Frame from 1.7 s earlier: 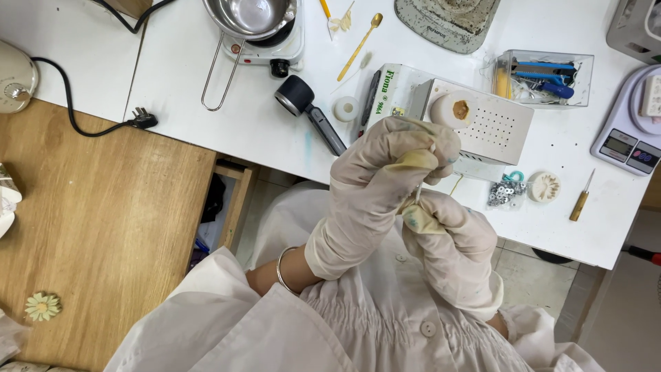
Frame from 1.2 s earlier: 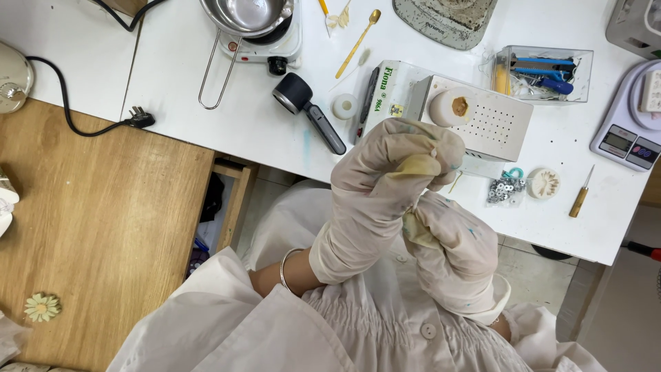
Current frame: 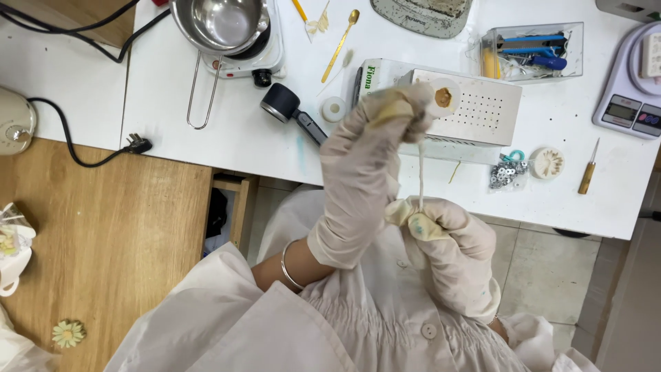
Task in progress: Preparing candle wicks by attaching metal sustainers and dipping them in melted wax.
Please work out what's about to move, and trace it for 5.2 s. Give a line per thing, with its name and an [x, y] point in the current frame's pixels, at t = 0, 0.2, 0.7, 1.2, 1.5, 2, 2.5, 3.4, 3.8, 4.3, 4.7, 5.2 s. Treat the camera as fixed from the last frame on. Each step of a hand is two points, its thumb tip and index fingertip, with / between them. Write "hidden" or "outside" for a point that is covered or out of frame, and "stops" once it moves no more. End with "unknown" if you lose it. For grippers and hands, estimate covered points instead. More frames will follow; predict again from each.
white candle wick: [421, 181] [455, 193] [566, 157] [575, 153] [580, 155] [574, 151] [542, 145] [547, 151] [566, 146] [571, 146] [565, 146] [559, 154]
teal-handled scissors: [511, 160] [511, 160] [511, 160] [511, 160] [511, 160] [511, 160] [511, 160] [511, 157] [511, 156] [582, 138] [578, 159] outside
left hand: [400, 116]/[412, 110] [427, 108]/[443, 99] [491, 135]/[496, 121] [557, 132]/[554, 129] [585, 122]/[582, 118] [570, 114]/[570, 104] [555, 118]/[554, 115] [556, 154]/[552, 162] [575, 148]/[572, 160] [575, 145]/[574, 157] [569, 147]/[566, 160] [567, 160]/[561, 173]
right hand: [420, 225]/[408, 211] [452, 227]/[435, 218] [556, 180]/[538, 175] [576, 176]/[562, 172] [577, 182]/[565, 168] [576, 179]/[567, 161] [553, 182]/[544, 166] [503, 160]/[509, 161] [502, 167]/[508, 165] [541, 164]/[533, 158] [541, 179]/[532, 174] [535, 196]/[526, 185]

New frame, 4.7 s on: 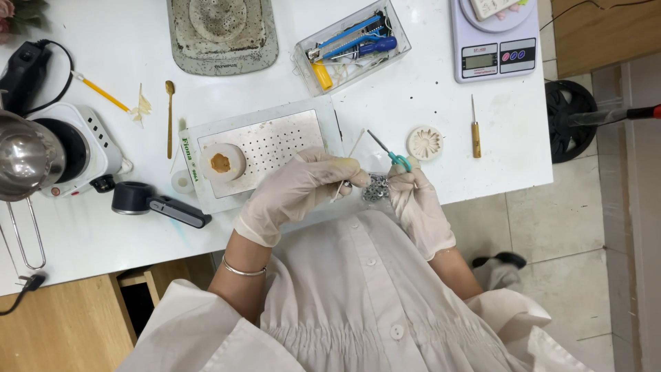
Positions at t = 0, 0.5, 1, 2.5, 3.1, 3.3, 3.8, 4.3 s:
white candle wick: [348, 163] [349, 172] [363, 180] [357, 185] [347, 196] [356, 178] [373, 178] [406, 133]
teal-handled scissors: [391, 155] [363, 198] [400, 200] [373, 152] [354, 136] stops
small metal wick sustainer: [346, 184] [348, 193] [350, 203] [341, 202] [334, 202] [335, 201] [357, 202] [372, 189]
left hand: [348, 166]/[360, 174] [355, 177]/[363, 187] [361, 185]/[369, 196] [353, 184]/[359, 198] [345, 205]/[352, 206] [346, 184]/[355, 200] [371, 186]/[373, 204] [363, 163]/[381, 175]
right hand: [414, 162]/[402, 162] [369, 207]/[363, 196] [411, 215]/[411, 205] [373, 160]/[386, 152] [372, 150]/[370, 147] [369, 151]/[359, 143] [396, 152]/[388, 159] [431, 145]/[408, 129]

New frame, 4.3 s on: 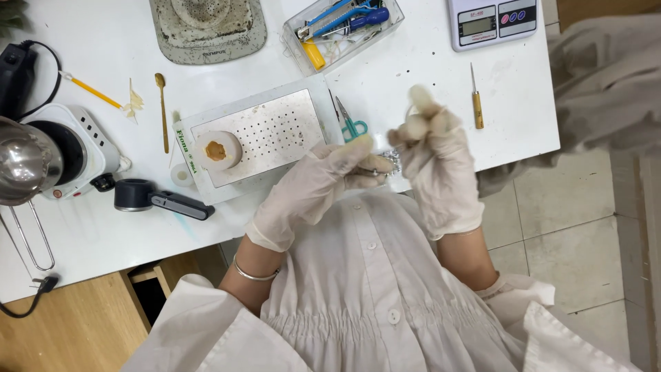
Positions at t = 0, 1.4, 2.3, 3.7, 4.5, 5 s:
white candle wick: [409, 112] [414, 171] [398, 155] hidden [407, 152] [404, 140]
small metal wick sustainer: [375, 173] [382, 130] [386, 142] [389, 156] [333, 142] [299, 134]
left hand: [365, 146]/[384, 158] [368, 145]/[344, 116] [373, 163]/[349, 147] [373, 175]/[340, 162] [307, 112]/[300, 94] [360, 180]/[367, 189]
right hand: [436, 123]/[411, 108] [385, 153]/[407, 156] [385, 158]/[409, 166] [387, 164]/[406, 156] [422, 128]/[396, 109] [399, 132]/[391, 123]

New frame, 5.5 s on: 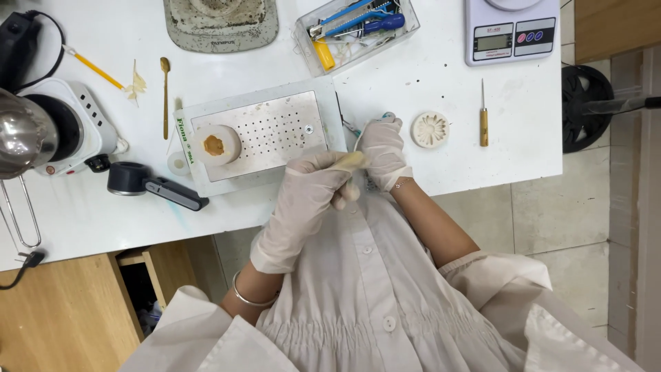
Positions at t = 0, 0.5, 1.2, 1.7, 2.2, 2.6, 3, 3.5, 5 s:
white candle wick: [360, 137] [386, 132] [381, 166] [380, 184] [378, 188] [375, 170] [373, 187] [377, 187] [420, 171]
teal-handled scissors: [357, 133] [440, 157] [397, 205] [409, 214] [423, 214] [443, 202] [421, 201] [418, 198] [449, 208]
left hand: [348, 164]/[364, 162] [372, 156]/[387, 156] [371, 185]/[370, 187] [370, 195]/[376, 201] [369, 202]/[375, 209] [354, 192]/[366, 198] [350, 202]/[361, 206] [356, 199]/[365, 203] [404, 189]/[410, 171]
right hand: [361, 136]/[374, 128] [437, 167]/[419, 171] [388, 225]/[389, 211] [382, 231]/[394, 233] [421, 218]/[382, 218] [426, 217]/[425, 218] [412, 211]/[402, 223] [403, 221]/[404, 223] [441, 239]/[436, 228]

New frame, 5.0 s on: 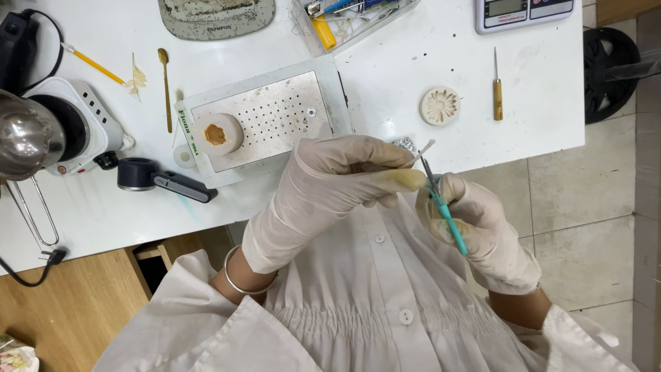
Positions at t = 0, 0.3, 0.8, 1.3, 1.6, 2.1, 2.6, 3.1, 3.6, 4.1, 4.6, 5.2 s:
white candle wick: [416, 158] [413, 161] [408, 154] [407, 137] [392, 146] [387, 140] [393, 145] [404, 151] [405, 158] [393, 151] [412, 164] [412, 177]
teal-handled scissors: [437, 197] [438, 193] [440, 184] [433, 172] [450, 140] [405, 169] [418, 177] [432, 175] [424, 191] [422, 188] [438, 188] [468, 175]
left hand: [400, 178]/[406, 159] [398, 174]/[407, 165] [391, 172]/[406, 154] [384, 160]/[403, 134] [382, 153]/[395, 137] [378, 147]/[381, 136] [381, 154]/[391, 150] [392, 159]/[402, 159] [390, 170]/[402, 160] [382, 157]/[391, 156] [401, 170]/[405, 169] [397, 188]/[398, 185]
right hand: [441, 228]/[437, 216] [455, 225]/[445, 219] [457, 195]/[452, 220] [444, 179]/[435, 206] [447, 154]/[441, 178] [397, 187]/[412, 191] [427, 188]/[425, 207] [468, 173]/[445, 215] [445, 211]/[439, 211] [421, 214]/[437, 213] [469, 202]/[442, 224] [513, 182]/[450, 200]

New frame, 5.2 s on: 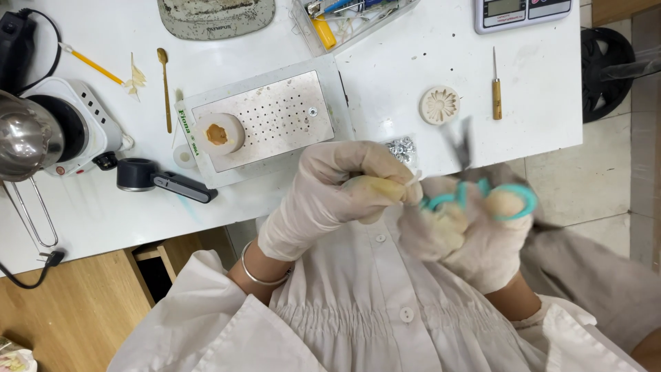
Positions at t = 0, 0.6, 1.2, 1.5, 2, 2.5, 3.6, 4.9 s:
white candle wick: [412, 181] [410, 151] [415, 127] [409, 115] [416, 120] hidden hidden hidden
teal-handled scissors: [467, 178] [429, 183] [439, 146] [410, 157] [415, 151] [428, 151] [416, 143] [393, 108]
left hand: [397, 191]/[398, 188] [393, 166]/[405, 166] [399, 158]/[412, 137] [397, 156]/[395, 114] [404, 169]/[406, 115] [406, 173]/[416, 121] [400, 165]/[407, 116] [345, 137]/[366, 136]
right hand: [512, 185]/[449, 203] [431, 217]/[431, 208] [446, 168]/[425, 179] [400, 181]/[396, 172] [401, 169]/[391, 162] [417, 168]/[405, 165] [408, 160]/[402, 172] [398, 116]/[397, 115]

